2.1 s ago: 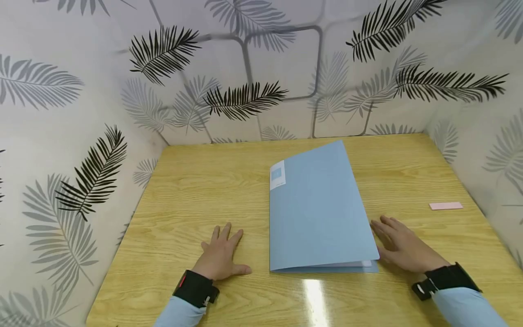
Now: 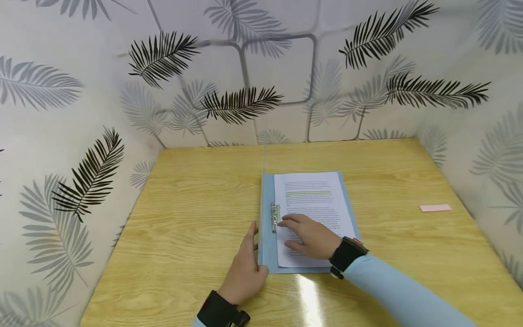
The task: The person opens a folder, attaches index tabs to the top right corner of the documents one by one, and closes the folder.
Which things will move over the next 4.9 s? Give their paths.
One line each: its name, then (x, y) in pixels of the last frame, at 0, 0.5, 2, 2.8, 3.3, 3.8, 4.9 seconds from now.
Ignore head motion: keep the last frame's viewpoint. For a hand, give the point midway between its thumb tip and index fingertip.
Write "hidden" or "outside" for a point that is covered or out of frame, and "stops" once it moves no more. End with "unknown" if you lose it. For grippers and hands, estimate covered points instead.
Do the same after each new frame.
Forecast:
light blue folder: (294, 218) (269, 216) (265, 219) stops
pink index tab pad: (435, 208) (435, 208) (435, 208) (435, 208) (435, 208) (435, 208) (420, 204)
left hand: (259, 236) (255, 239) (271, 224) stops
right hand: (282, 228) (262, 231) (266, 225) (300, 209) (317, 202) unknown

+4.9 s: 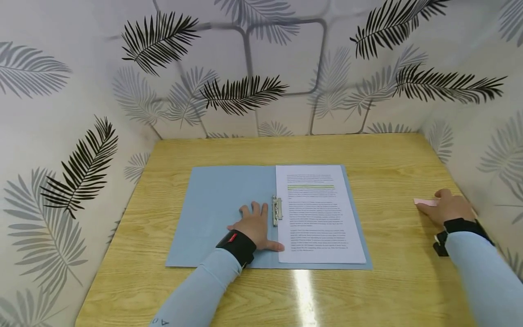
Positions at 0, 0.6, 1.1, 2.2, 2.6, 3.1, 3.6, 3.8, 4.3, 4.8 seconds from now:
pink index tab pad: (427, 203) (398, 209) (351, 215) (304, 234) (307, 234) (309, 235) (308, 233) (309, 233) stops
left hand: (275, 220) (275, 221) (287, 218) (304, 229) (301, 225) (294, 222) (292, 218) (291, 217) (290, 216) (288, 213)
right hand: (416, 199) (389, 209) (346, 214) (310, 231) (311, 229) (310, 229) (310, 230) (311, 230) stops

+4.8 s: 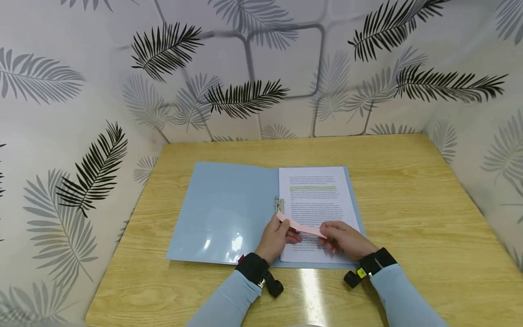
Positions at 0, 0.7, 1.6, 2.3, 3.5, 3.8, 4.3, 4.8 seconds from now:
pink index tab pad: (314, 232) (314, 232) (378, 221) (423, 174) (391, 175) stops
single pink index tab: (284, 220) (281, 218) (283, 218) (284, 218) (285, 219) (289, 220) (318, 230) (316, 235)
left hand: (290, 213) (286, 212) (289, 213) (291, 214) (291, 215) (295, 215) (314, 231) (310, 237)
right hand: (316, 229) (317, 229) (371, 202) (421, 166) (382, 172) (384, 163) (319, 215) (310, 225)

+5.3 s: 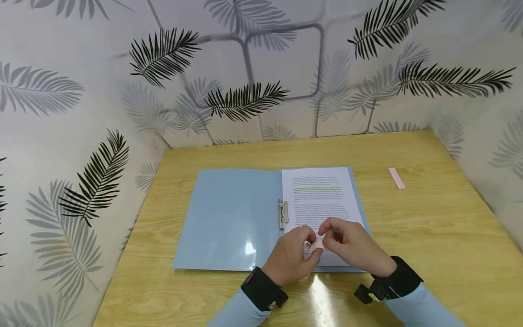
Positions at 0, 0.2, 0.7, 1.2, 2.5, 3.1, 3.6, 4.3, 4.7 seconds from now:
single pink index tab: (318, 242) (320, 241) (330, 238) (353, 193) hidden hidden hidden hidden hidden
left hand: (313, 239) (313, 239) (318, 238) (314, 203) stops
right hand: (319, 231) (322, 230) (317, 232) (336, 193) (334, 170) stops

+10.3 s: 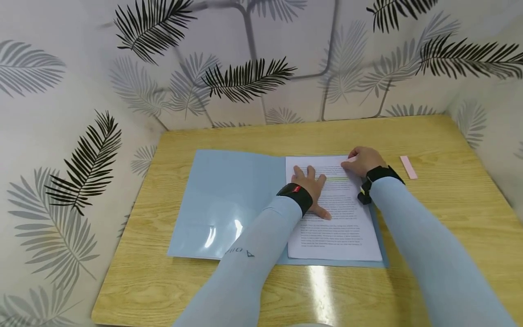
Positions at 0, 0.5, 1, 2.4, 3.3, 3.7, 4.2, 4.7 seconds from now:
right hand: (341, 163) (342, 163) (345, 162) (341, 164) (343, 163) (343, 161) (359, 160) (356, 190)

